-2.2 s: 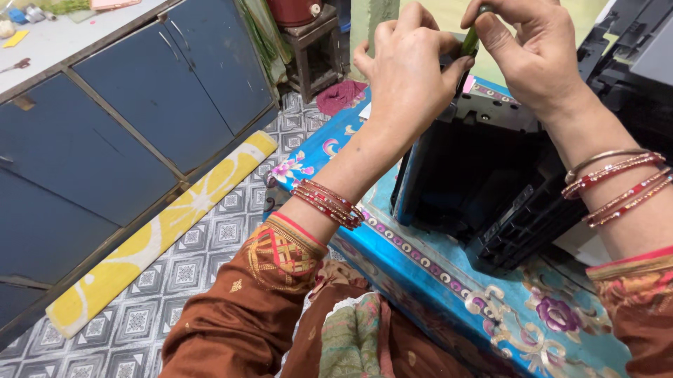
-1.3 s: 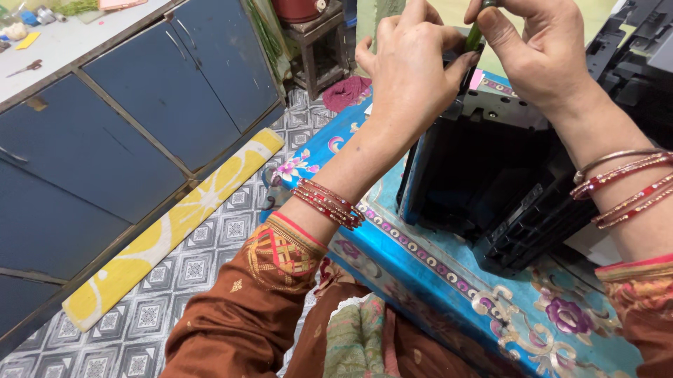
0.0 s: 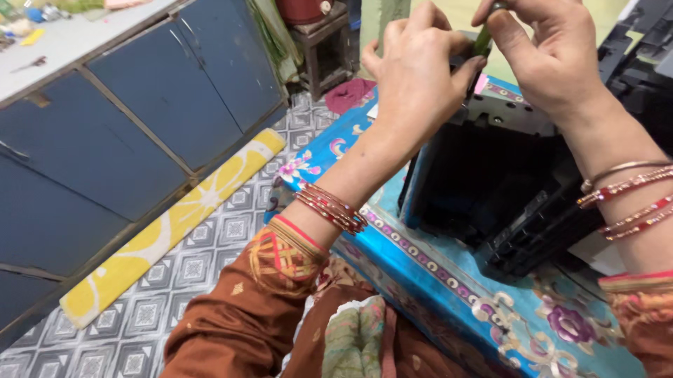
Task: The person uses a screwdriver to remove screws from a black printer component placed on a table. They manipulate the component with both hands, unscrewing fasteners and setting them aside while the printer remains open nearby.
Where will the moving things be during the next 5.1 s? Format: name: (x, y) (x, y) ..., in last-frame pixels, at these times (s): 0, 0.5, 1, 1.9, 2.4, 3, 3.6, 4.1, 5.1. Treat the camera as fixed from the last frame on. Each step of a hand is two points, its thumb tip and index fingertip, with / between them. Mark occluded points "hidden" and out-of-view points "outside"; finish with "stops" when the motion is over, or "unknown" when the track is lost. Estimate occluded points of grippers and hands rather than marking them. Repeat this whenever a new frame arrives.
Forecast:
green-handled screwdriver: (483, 42) (488, 42) (488, 47) (484, 40) (488, 46) (486, 48) (493, 54) (487, 56) (510, 54)
left hand: (483, 66)/(471, 51) (486, 64)/(475, 50) (486, 67)/(480, 53) (484, 66)/(475, 61) (488, 63)/(478, 55) (486, 67)/(485, 60) (484, 109)/(473, 78) (461, 153)/(466, 72) (473, 180)/(489, 79)
right hand: (494, 21)/(488, 29) (494, 22)/(487, 23) (488, 26)/(483, 28) (489, 22)/(476, 24) (483, 28)/(484, 25) (476, 20)/(490, 21) (487, 37)/(495, 26) (484, 39)/(499, 28) (516, 54)/(518, 20)

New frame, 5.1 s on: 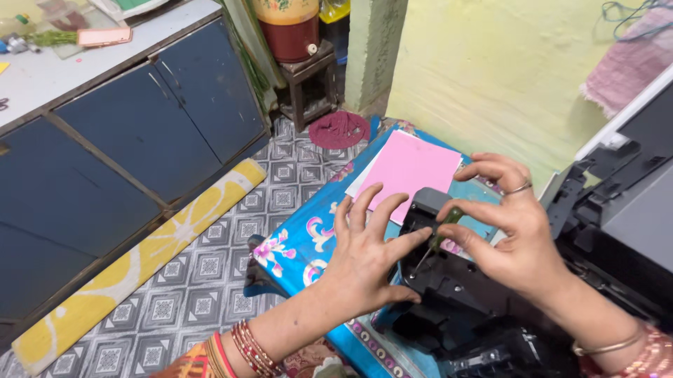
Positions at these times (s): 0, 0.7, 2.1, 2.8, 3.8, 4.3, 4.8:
green-handled screwdriver: (440, 235) (433, 227) (435, 220) (435, 211) (434, 209) (425, 215) (448, 210)
left hand: (412, 307)/(428, 236) (414, 281)/(431, 214) (416, 276)/(424, 208) (425, 241)/(423, 228) (424, 242)/(423, 230) (424, 231)/(422, 220) (426, 267)/(422, 226)
right hand: (445, 233)/(446, 213) (434, 222)/(440, 205) (423, 216)/(449, 214) (420, 212)/(446, 212) (420, 215)/(433, 206) (421, 221)/(422, 214) (438, 212)/(444, 202)

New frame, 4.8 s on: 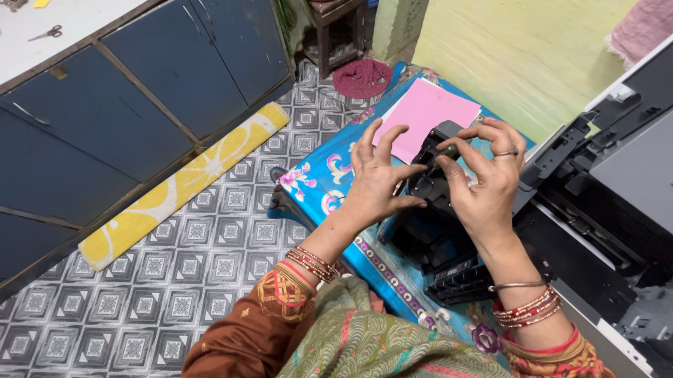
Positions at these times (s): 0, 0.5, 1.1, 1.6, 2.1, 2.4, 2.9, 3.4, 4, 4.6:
green-handled screwdriver: (445, 156) (477, 171) (483, 187) (472, 180) (460, 173) (453, 168) (454, 166) (450, 165) stops
left hand: (423, 211)/(423, 174) (427, 208)/(420, 169) (429, 202)/(425, 163) (431, 199)/(430, 160) (430, 201)/(430, 158) (429, 201)/(430, 160) (430, 201)/(432, 162) stops
right hand: (436, 158)/(442, 149) (479, 170)/(487, 165) (487, 187)/(497, 180) (477, 179)/(490, 174) (469, 170)/(479, 163) (462, 163)/(471, 155) (461, 161)/(469, 154) (458, 159)/(466, 152) (458, 153)/(466, 145) (456, 152)/(464, 145)

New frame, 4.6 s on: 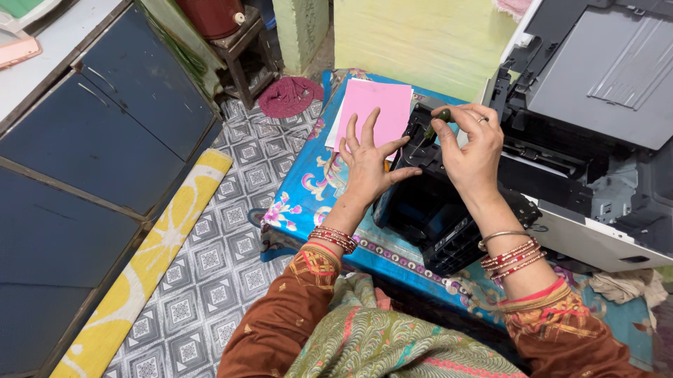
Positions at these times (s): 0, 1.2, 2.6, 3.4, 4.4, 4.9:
right hand: (434, 122)/(438, 114) (430, 120)/(434, 118) (423, 121)/(440, 124) (411, 124)/(435, 130) (409, 129)/(429, 131) (411, 121)/(437, 130)

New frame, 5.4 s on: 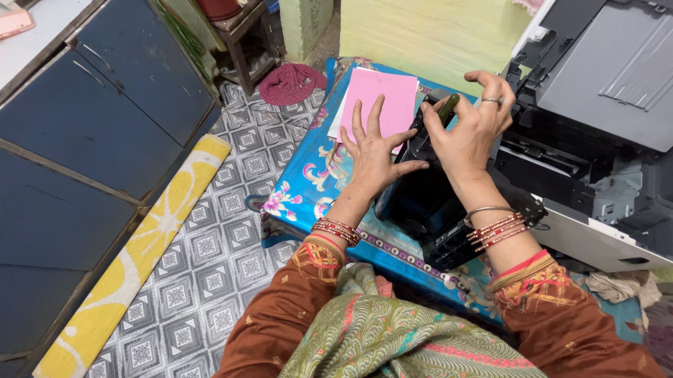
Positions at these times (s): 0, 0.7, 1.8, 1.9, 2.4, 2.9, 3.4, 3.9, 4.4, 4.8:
right hand: (424, 110)/(441, 120) (435, 116)/(429, 113) (420, 124)/(452, 133) (423, 124)/(451, 131) (425, 126)/(433, 120) (431, 130)/(442, 126) (431, 132)/(444, 133) (429, 131)/(446, 133) (427, 132)/(444, 136) (441, 115)/(440, 106)

